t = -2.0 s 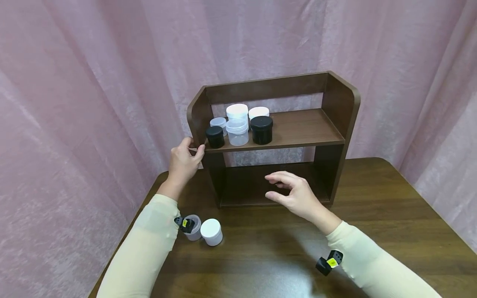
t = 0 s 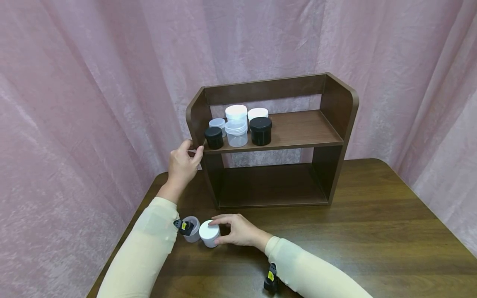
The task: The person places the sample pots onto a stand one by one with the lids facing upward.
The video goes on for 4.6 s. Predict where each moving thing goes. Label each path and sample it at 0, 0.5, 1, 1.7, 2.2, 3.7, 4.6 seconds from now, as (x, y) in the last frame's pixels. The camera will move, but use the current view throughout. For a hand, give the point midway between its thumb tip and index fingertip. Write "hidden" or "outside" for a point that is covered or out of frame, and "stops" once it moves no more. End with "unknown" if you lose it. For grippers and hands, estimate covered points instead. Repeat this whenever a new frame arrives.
white plastic pot with lid: (209, 233) (211, 234) (222, 234) (236, 234) (252, 229) (294, 192) (300, 157)
right hand: (210, 232) (210, 234) (220, 234) (234, 234) (250, 228) (296, 188) (302, 152)

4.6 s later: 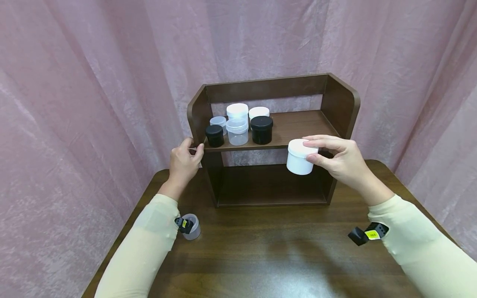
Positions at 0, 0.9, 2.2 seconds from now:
white plastic pot with lid: (301, 156) (297, 131) (286, 120)
right hand: (303, 151) (298, 126) (283, 115)

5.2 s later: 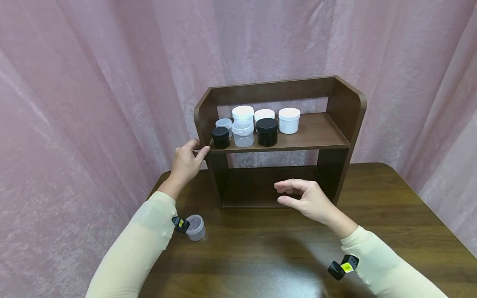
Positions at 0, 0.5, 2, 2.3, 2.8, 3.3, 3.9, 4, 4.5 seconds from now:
clear plastic pot with lid: (195, 228) (195, 228) (196, 226) (196, 226) (201, 225) (228, 224) (266, 223) (272, 223) (277, 223)
right hand: (275, 193) (247, 206) (195, 220) (192, 223) (200, 221) (227, 220) (264, 219) (271, 219) (276, 220)

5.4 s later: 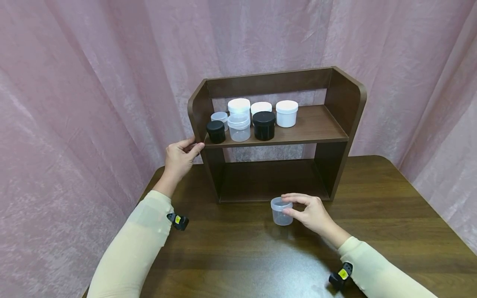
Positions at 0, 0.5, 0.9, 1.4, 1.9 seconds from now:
clear plastic pot with lid: (282, 211) (293, 189) (298, 171) (300, 146) (299, 130)
right hand: (280, 206) (294, 187) (300, 169) (302, 142) (299, 126)

